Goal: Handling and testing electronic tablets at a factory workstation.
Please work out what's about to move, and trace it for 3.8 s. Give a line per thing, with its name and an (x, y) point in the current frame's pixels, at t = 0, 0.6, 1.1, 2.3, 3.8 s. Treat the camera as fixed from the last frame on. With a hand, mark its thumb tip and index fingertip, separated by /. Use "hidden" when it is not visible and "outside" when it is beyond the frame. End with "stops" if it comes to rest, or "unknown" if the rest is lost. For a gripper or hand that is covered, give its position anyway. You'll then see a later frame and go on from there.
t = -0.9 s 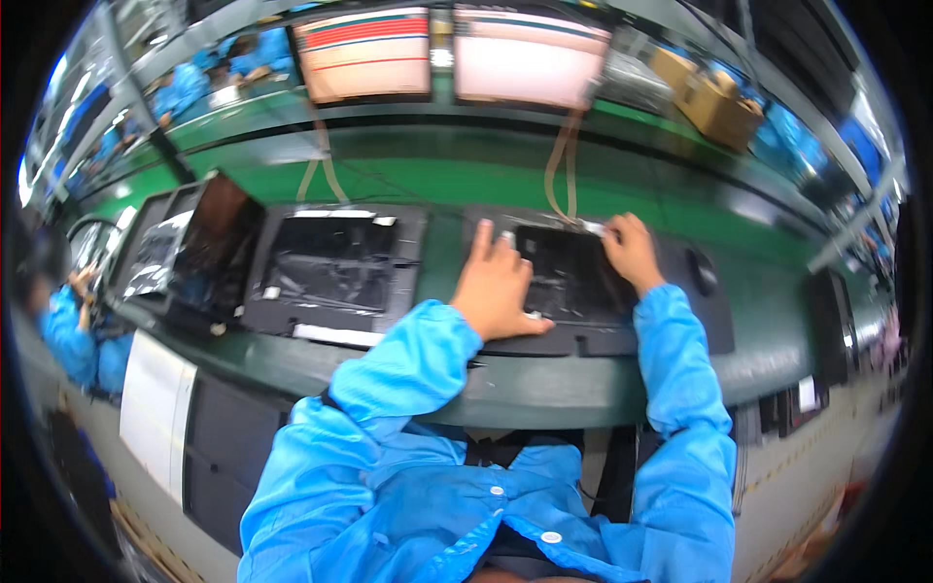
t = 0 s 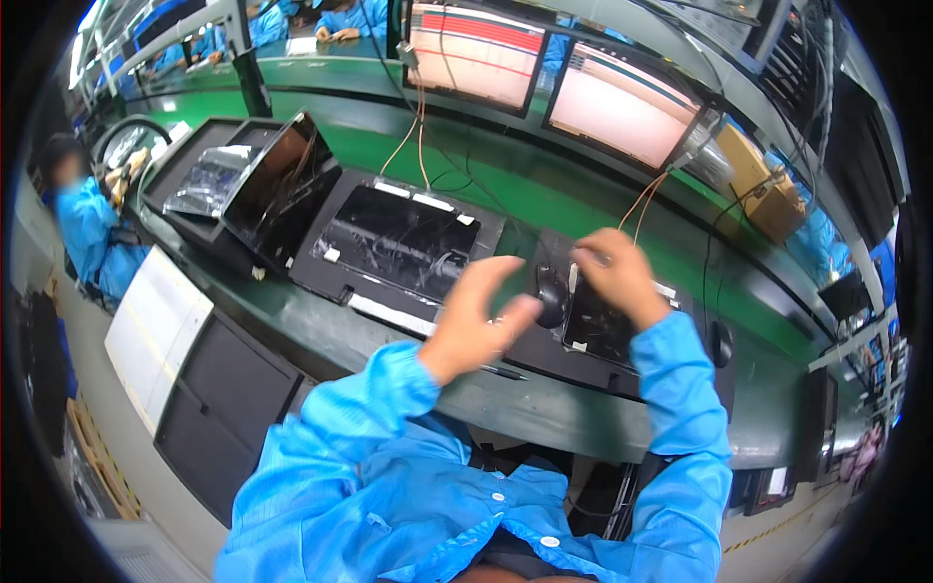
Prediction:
black tablet screen panel with white tabs: (399, 242) (394, 240) (583, 324) (738, 382) hidden
black foam tray: hidden hidden (689, 536) (663, 534) (200, 186)
left hand: (528, 312)/(512, 266) (394, 262)/(414, 259) (529, 388)/(543, 365) (516, 393)/(505, 399) (129, 197)/(140, 200)
right hand: (584, 261)/(586, 252) (462, 265)/(474, 252) (655, 376)/(638, 359) (627, 548)/(638, 547) (473, 356)/(478, 337)

